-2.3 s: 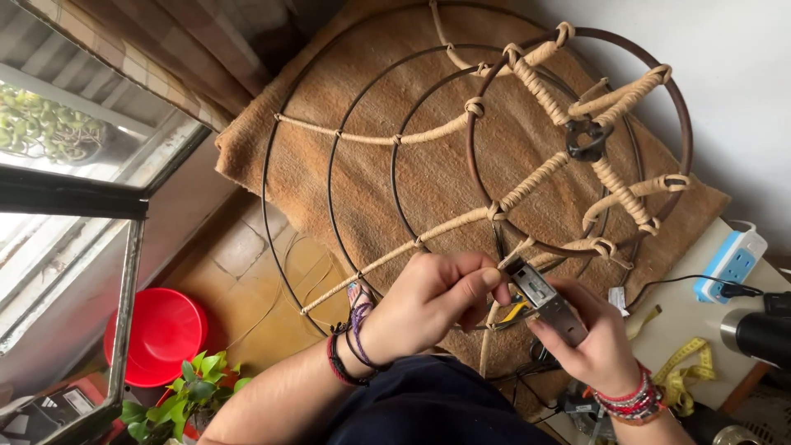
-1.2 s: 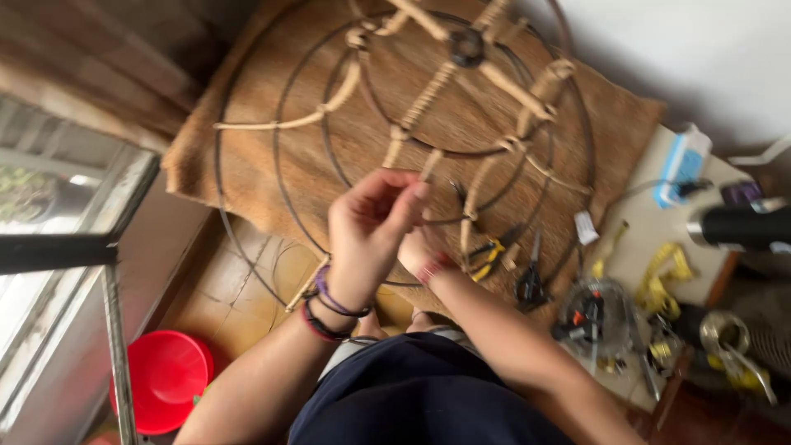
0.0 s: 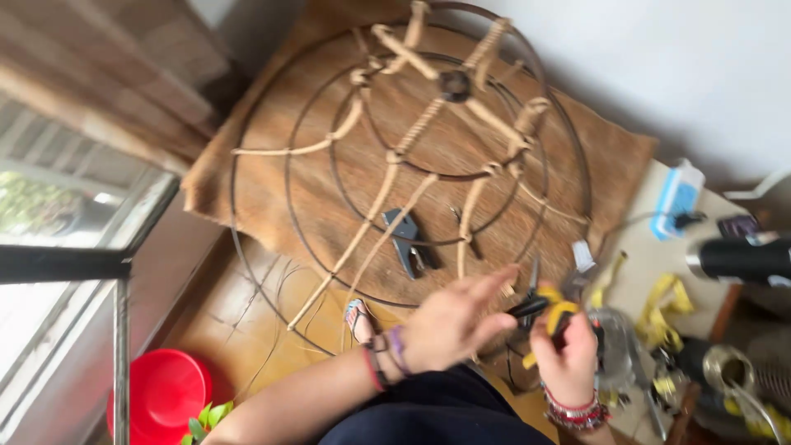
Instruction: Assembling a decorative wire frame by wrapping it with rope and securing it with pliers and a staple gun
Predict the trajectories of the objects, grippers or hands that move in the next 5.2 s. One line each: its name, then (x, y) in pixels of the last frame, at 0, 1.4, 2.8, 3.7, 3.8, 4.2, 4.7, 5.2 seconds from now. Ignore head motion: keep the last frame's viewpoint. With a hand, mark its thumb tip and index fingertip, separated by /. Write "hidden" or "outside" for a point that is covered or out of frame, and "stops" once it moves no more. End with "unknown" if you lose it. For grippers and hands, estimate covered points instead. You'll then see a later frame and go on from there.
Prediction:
yellow and black pliers: (549, 316) (477, 258) (484, 255) (508, 257) (506, 251) (488, 259) (480, 250) (489, 250)
loose beige rope strand: (393, 226) (428, 198) stops
left hand: (509, 321)/(514, 268) (411, 201)/(407, 203) (407, 197)/(405, 203) (412, 201)/(409, 208) (411, 204)/(409, 213) (417, 208)/(416, 214) stops
right hand: (535, 327)/(541, 311) (501, 296)/(490, 244) (506, 289)/(501, 246) (526, 269)/(513, 245) (515, 274)/(502, 259) (502, 290)/(465, 281) (495, 283)/(461, 276) (511, 262)/(498, 228)

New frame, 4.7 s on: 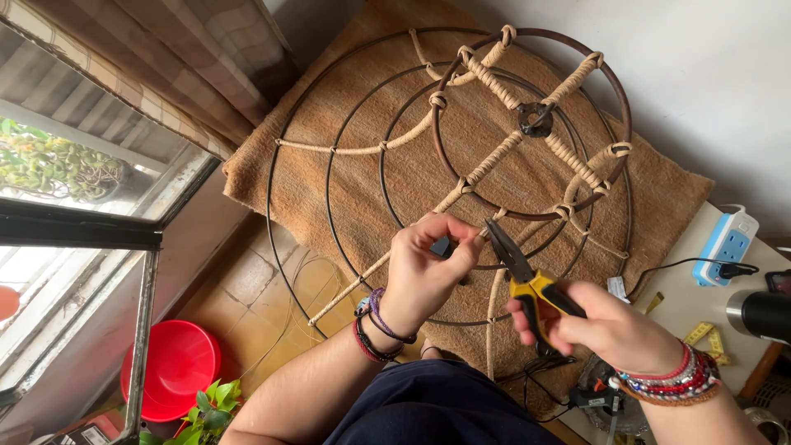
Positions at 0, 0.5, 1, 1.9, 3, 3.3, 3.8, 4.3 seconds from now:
metal staple gun: (442, 248) (442, 248) (442, 248) (451, 324) (527, 274) (523, 268) stops
yellow and black pliers: (529, 284) (538, 285) (527, 290) (480, 247) stops
loose beige rope strand: (488, 226) (485, 226) (449, 243) (449, 243) (486, 232) (486, 224) (479, 218) (478, 212)
left hand: (481, 240)/(476, 246) (478, 243)/(479, 243) (476, 311)/(486, 306) (459, 303)/(463, 276) (476, 245)/(475, 264) (471, 237)/(465, 256) (468, 234)/(469, 235) (467, 231)/(468, 232)
right hand: (546, 325)/(509, 311) (566, 305)/(558, 269) (529, 316)/(542, 303) (507, 342)/(499, 331) (519, 294)/(523, 268) (508, 289)/(506, 265) (509, 285)/(510, 256) (508, 288)/(513, 253)

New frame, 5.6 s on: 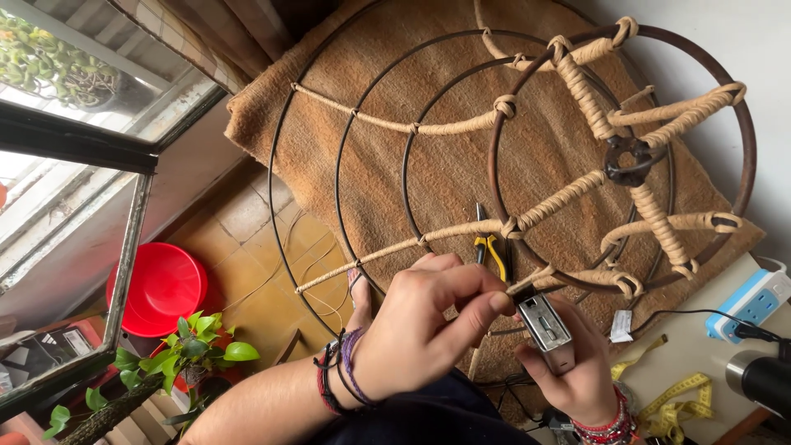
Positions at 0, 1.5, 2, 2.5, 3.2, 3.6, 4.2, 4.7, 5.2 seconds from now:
metal staple gun: (545, 330) (476, 362) (503, 364) (536, 356) (559, 351) (565, 322) (569, 322) (569, 322) (558, 318)
loose beige rope strand: (524, 283) (539, 292) (549, 301) (555, 309) (526, 303) (541, 297) (539, 289) stops
left hand: (504, 302)/(505, 311) (527, 310)/(523, 303) (529, 307)/(528, 302) (539, 312)/(534, 311) (483, 289)/(468, 273) (520, 316)/(519, 317) (514, 303)/(512, 303) stops
right hand: (521, 347)/(529, 314) (466, 383)/(473, 353) (484, 388)/(487, 366) (517, 381)/(516, 353) (536, 373)/(545, 341) (549, 343)/(565, 299) (541, 333)/(551, 303) (536, 332)/(554, 298) (527, 338)/(551, 294)

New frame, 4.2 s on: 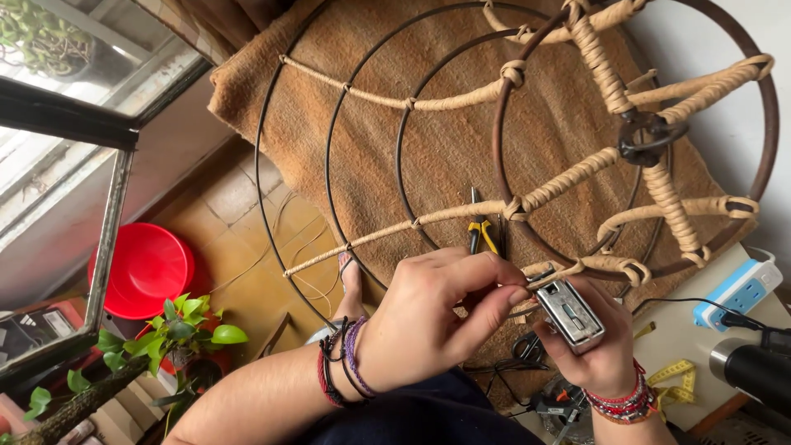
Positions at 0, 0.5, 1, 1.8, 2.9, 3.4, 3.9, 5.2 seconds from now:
metal staple gun: (569, 313) (568, 313) (556, 308) (556, 335) (548, 340) (553, 339) (554, 334) (550, 308)
loose beige rope strand: (544, 281) (545, 279) (545, 279) (544, 271) (549, 273) (546, 270) (515, 278) (528, 274)
left hand: (518, 296)/(515, 296) (521, 300)/(518, 297) (521, 298)/(515, 299) (528, 288)/(532, 287) (535, 299)/(533, 289) (529, 291)/(530, 283) (468, 255)/(474, 248) (502, 292)/(501, 289)
right hand: (539, 324)/(550, 293) (533, 322)/(553, 288) (524, 328)/(550, 284) (528, 351)/(538, 320) (525, 359)/(536, 326) (528, 359)/(542, 323) (535, 350)/(554, 315) (520, 320)/(530, 291)

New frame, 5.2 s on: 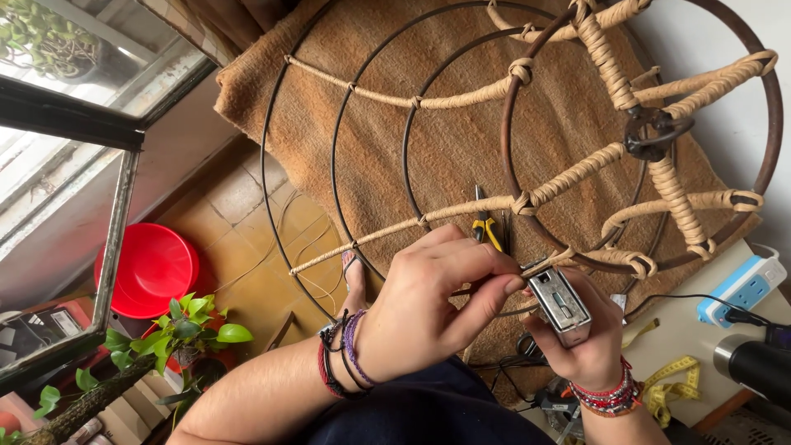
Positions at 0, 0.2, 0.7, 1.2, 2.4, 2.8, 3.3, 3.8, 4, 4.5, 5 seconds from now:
metal staple gun: hidden hidden (575, 300) hidden hidden hidden hidden hidden hidden hidden (397, 163)
loose beige rope strand: (540, 268) (540, 265) (536, 261) (540, 261) (540, 254) (555, 263) (539, 258) (518, 233) (513, 243) (503, 235) (505, 233)
left hand: (515, 285)/(514, 283) (514, 284)/(512, 281) (518, 281)/(510, 281) (518, 279)/(517, 279) (542, 279)/(537, 267) (547, 283)/(539, 277) (547, 282)/(550, 260) (501, 256)/(509, 257) (491, 269)/(496, 272) (473, 249)/(474, 246) (472, 241)/(476, 243)
right hand: (529, 316)/(539, 286) (528, 312)/(538, 287) (525, 309)/(557, 279) (529, 327)/(541, 297) (539, 350)/(548, 319) (540, 352)/(548, 320) (538, 350)/(546, 319) (553, 342)/(570, 301) (548, 329)/(565, 282) (522, 317)/(531, 286) (506, 313)/(514, 285)

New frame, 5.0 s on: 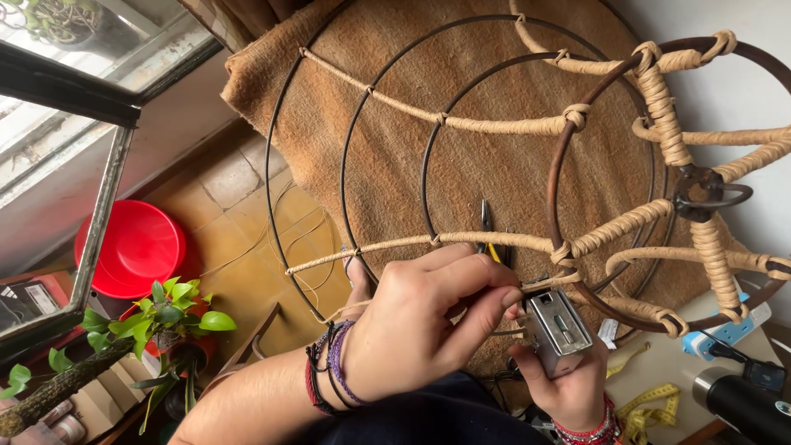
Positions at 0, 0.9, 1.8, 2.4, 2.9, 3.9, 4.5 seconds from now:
metal staple gun: (559, 330) (551, 318) (582, 371) outside (568, 315) (464, 235) (464, 235)
yellow and black pliers: (491, 242) (491, 242) (491, 242) (491, 242) (491, 242) (526, 282) (551, 333)
loose beige rope strand: (541, 286) (539, 281) (546, 286) (585, 306) (567, 303) (573, 320) (575, 330)
left hand: (511, 295)/(511, 294) (509, 296)/(510, 292) (518, 300)/(515, 304) (574, 321)/(571, 310) (563, 325)/(549, 310) (559, 341)/(545, 339) (546, 343)/(538, 352)
right hand: (515, 347)/(524, 317) (512, 346)/(524, 315) (512, 354)/(514, 319) (565, 386)/(565, 368) (506, 297)/(526, 286) (524, 315)/(529, 305) (550, 367)/(531, 327)

